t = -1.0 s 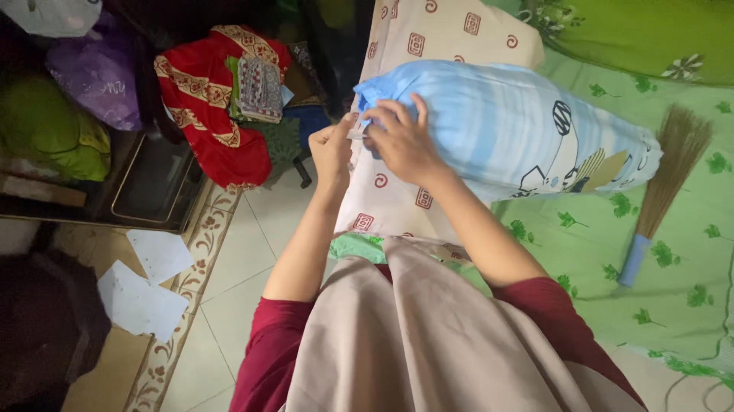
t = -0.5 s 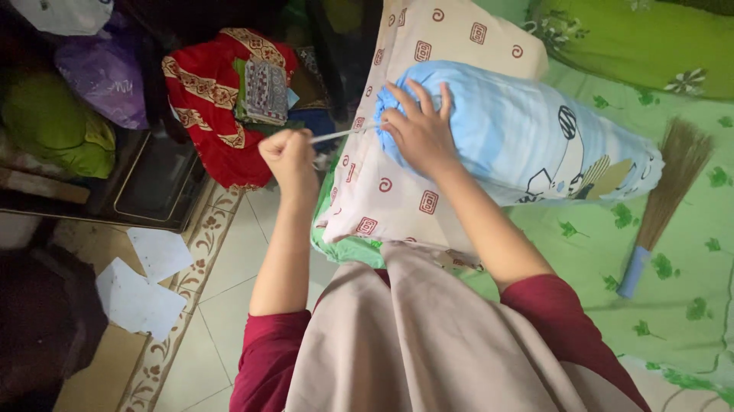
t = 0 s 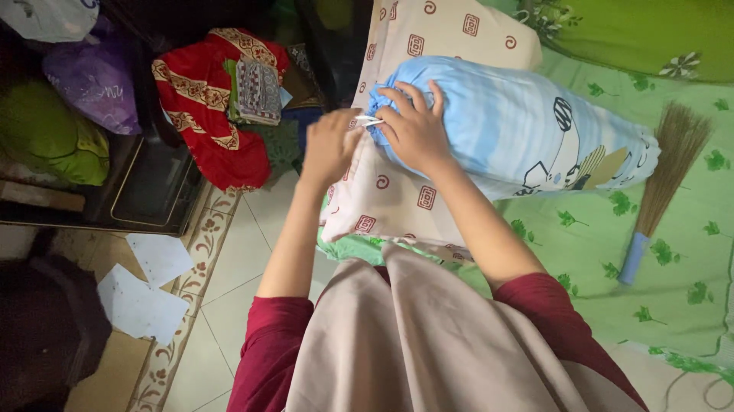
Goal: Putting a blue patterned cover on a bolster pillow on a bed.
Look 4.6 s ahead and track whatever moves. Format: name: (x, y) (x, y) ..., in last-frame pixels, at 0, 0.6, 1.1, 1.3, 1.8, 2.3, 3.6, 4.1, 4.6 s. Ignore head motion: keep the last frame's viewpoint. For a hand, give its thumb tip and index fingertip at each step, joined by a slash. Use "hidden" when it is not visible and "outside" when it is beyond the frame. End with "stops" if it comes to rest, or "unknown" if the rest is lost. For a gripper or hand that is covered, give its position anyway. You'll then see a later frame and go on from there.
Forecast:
bolster pillow in blue patterned cover: (522, 129) (518, 135) (513, 137) (507, 146) (510, 131) (508, 135) (503, 130) (498, 132) (484, 58)
left hand: (361, 131)/(354, 113) (355, 114)/(345, 143) (285, 79)/(291, 91) (367, 81)/(365, 77) (498, 91)/(482, 64) (489, 84)/(459, 59) (515, 67)/(488, 94) (513, 87)/(481, 109) (419, 41)/(399, 72)
right hand: (379, 126)/(380, 121) (376, 133)/(377, 128) (477, 100)/(489, 73) (500, 125)/(513, 104) (578, 148)/(589, 136) (526, 132)/(536, 107) (625, 117)/(613, 126) (586, 133)/(567, 131) unknown

